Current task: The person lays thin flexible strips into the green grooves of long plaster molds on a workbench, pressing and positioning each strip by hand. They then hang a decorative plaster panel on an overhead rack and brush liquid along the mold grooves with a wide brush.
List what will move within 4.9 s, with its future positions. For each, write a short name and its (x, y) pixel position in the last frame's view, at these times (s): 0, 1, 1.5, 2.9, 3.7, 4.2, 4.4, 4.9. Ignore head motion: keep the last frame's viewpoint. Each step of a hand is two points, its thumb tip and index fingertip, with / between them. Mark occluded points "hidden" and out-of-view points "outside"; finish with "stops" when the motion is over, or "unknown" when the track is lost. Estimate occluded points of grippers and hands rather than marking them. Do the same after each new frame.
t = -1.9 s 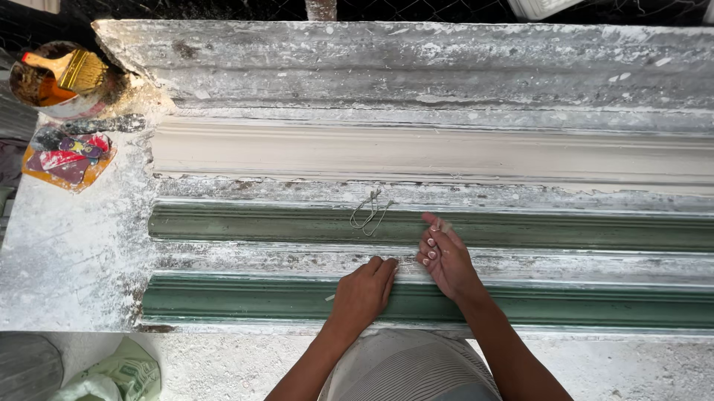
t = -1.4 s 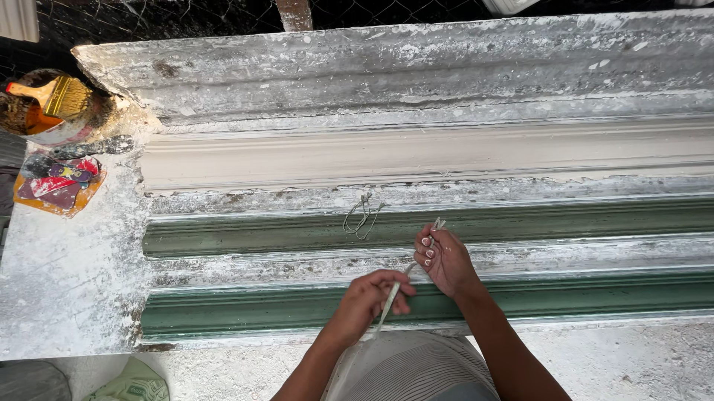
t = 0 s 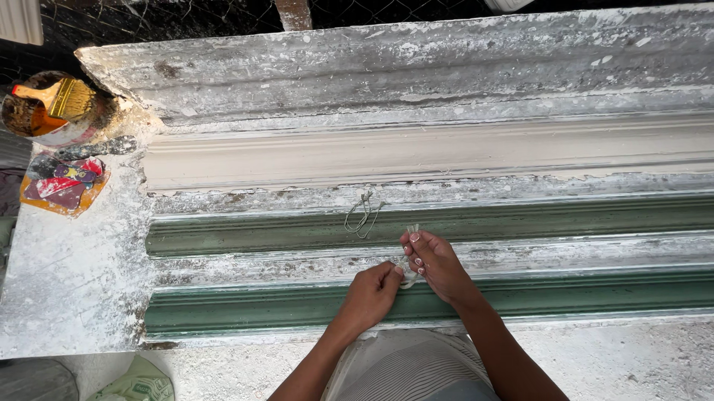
pale green string strip: (408, 276) (418, 237) (415, 229) (405, 265) (410, 278) (409, 263) (401, 260) (396, 264)
left hand: (398, 269)/(399, 278) (381, 252)/(382, 250) (399, 264)/(399, 260) (402, 272)/(405, 269) (405, 266)/(403, 263) (401, 271)/(406, 262) (391, 268)/(400, 259) (388, 266)/(398, 268)
right hand: (414, 236)/(401, 243) (420, 250)/(408, 237) (411, 246)/(397, 245) (406, 266)/(407, 269) (415, 274)/(427, 271) (414, 265)/(420, 261) (412, 261)/(410, 255) (404, 262)/(405, 254)

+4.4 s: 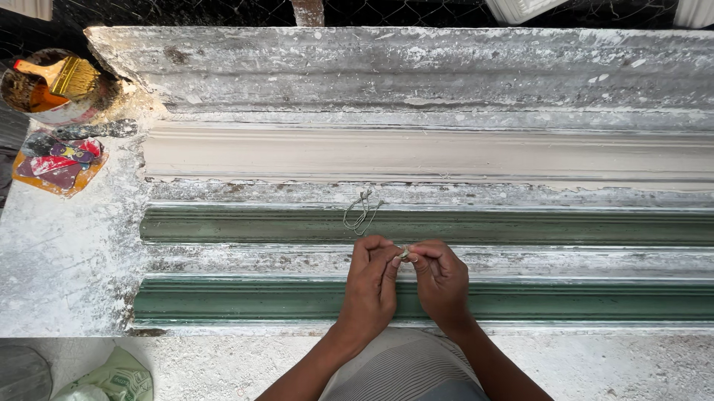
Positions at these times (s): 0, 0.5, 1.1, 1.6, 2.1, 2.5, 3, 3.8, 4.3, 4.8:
pale green string strip: (404, 254) (399, 258) (398, 252) (404, 255) (405, 260) (416, 248) (409, 264) (398, 264) (379, 264) (410, 273)
left hand: (395, 260)/(404, 253) (392, 259)/(401, 262) (396, 257)/(397, 253) (402, 257)/(401, 257) (405, 266)/(407, 252) (399, 261)/(404, 256) (394, 266)/(395, 283) (367, 268)/(381, 272) (366, 248)/(376, 246) (401, 293)/(400, 293)
right hand: (414, 257)/(412, 251) (406, 257)/(408, 249) (402, 260)/(401, 252) (410, 260)/(408, 254) (414, 259)/(412, 254) (412, 255)/(414, 231) (407, 270)/(401, 279) (422, 252)/(417, 252) (402, 286)/(409, 285) (426, 256)/(426, 259)

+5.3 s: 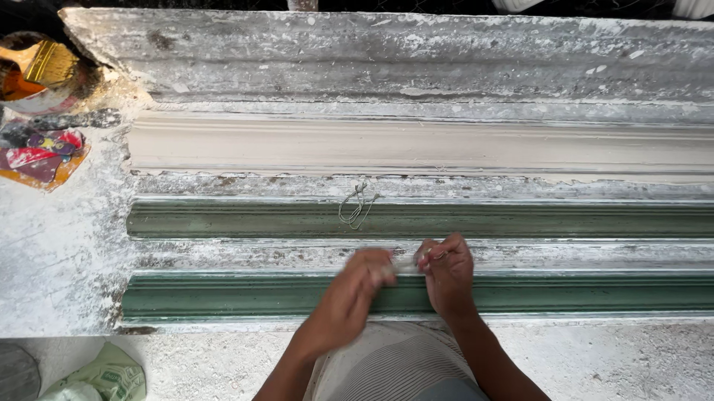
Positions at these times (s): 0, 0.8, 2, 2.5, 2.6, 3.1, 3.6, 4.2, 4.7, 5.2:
pale green string strip: (406, 264) (382, 254) (377, 261) (349, 225) (347, 210) hidden hidden hidden hidden hidden
bunch of knotted string loops: (357, 206) (357, 206) (357, 206) (357, 206) (357, 206) (355, 209) (359, 202) (350, 209) (379, 277) (372, 312)
left hand: (379, 273)/(393, 269) (366, 235)/(359, 222) (368, 252)/(360, 250) (353, 236)/(352, 233) (345, 221)/(342, 218) (353, 238)/(343, 225) (345, 229)/(344, 222) (339, 233)/(339, 225) (376, 286)/(376, 281) (359, 306)/(358, 291)
right hand: (429, 253)/(434, 257) (407, 264)/(414, 266) (399, 263)/(403, 263) (420, 246)/(409, 244) (414, 249)/(404, 248) (407, 256)/(398, 254) (410, 259)/(402, 256) (408, 257)/(400, 255) (374, 292)/(365, 253) (367, 313)/(355, 295)

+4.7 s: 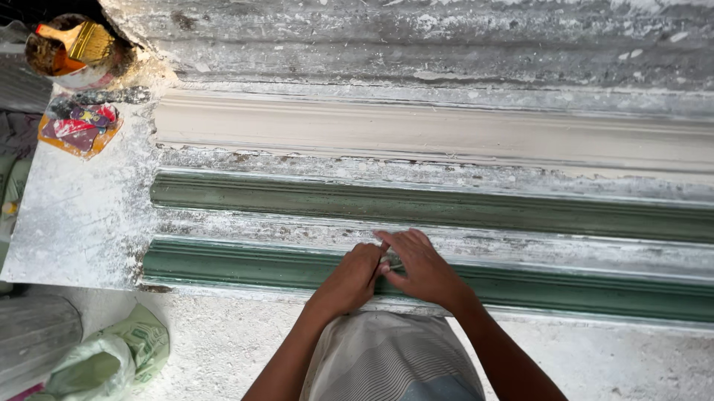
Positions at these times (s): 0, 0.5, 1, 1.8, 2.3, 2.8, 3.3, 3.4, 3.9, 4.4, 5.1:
bunch of knotted string loops: (383, 254) (374, 285) (400, 360) (564, 264) outside outside outside outside hidden hidden hidden
left hand: (383, 266)/(383, 261) (364, 283)/(364, 269) (394, 358)/(388, 333) (565, 248)/(565, 233) (682, 127)/(660, 111) (678, 180)/(672, 165) (627, 279)/(621, 267) (609, 293)/(604, 282) (420, 396)/(427, 381) (236, 369)/(255, 359) (195, 228)/(203, 233)
right hand: (381, 271)/(374, 232) (372, 292)/(363, 274) (407, 350)/(408, 350) (557, 265)/(551, 271) outside outside (571, 138)/(551, 131) (540, 174)/(523, 169) (402, 239)/(394, 235) (302, 221)/(297, 219) (274, 228)/(268, 232)

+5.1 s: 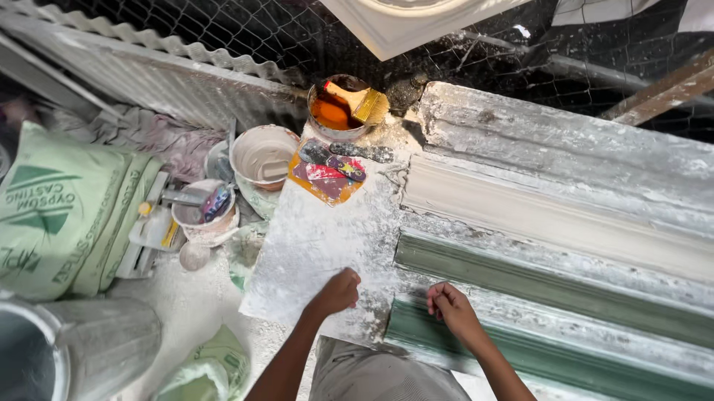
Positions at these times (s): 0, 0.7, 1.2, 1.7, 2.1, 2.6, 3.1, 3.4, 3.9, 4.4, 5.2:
wide wooden-handled paintbrush: (360, 102) (360, 102) (360, 102) (360, 102) (360, 102) (370, 108) (353, 88) (349, 68) (335, 68) (323, 79) (624, 374)
purple-handled scraper knife: (341, 166) (353, 170) (306, 203) (343, 180) (342, 168) stops
left hand: (358, 278)/(359, 283) (369, 179)/(363, 174) (321, 229)/(308, 221) (349, 181)/(345, 180) (323, 173)/(316, 162) (375, 108)/(367, 112) (361, 113)/(354, 104) (354, 105)/(354, 96) (343, 97)/(342, 88) (327, 94)/(326, 88) (504, 367)/(522, 367)
right hand: (435, 294)/(429, 297) (419, 307)/(412, 308) (422, 267)/(421, 259) (406, 258)/(416, 237) (407, 260)/(417, 240) (408, 253)/(411, 238) (406, 254)/(409, 243) (406, 253)/(409, 242) (406, 249)/(409, 237) (409, 244)/(409, 232) outside

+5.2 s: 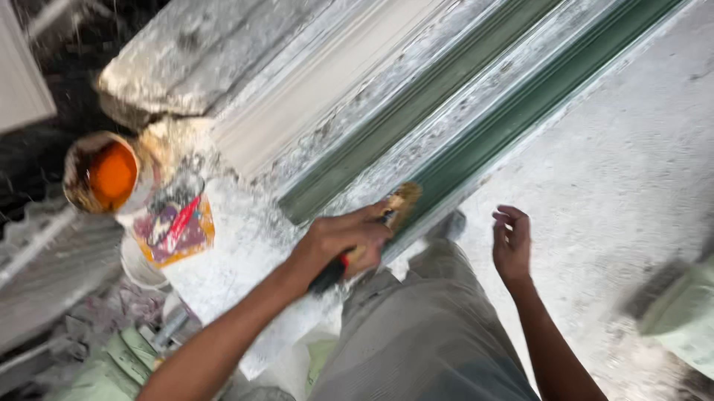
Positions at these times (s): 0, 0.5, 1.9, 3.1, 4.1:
wide wooden-handled paintbrush: (379, 223) outside outside outside outside
left hand: (384, 246)/(391, 234) (705, 50)/outside outside outside outside
right hand: (496, 221)/(500, 209) (639, 192)/(636, 180) outside outside outside

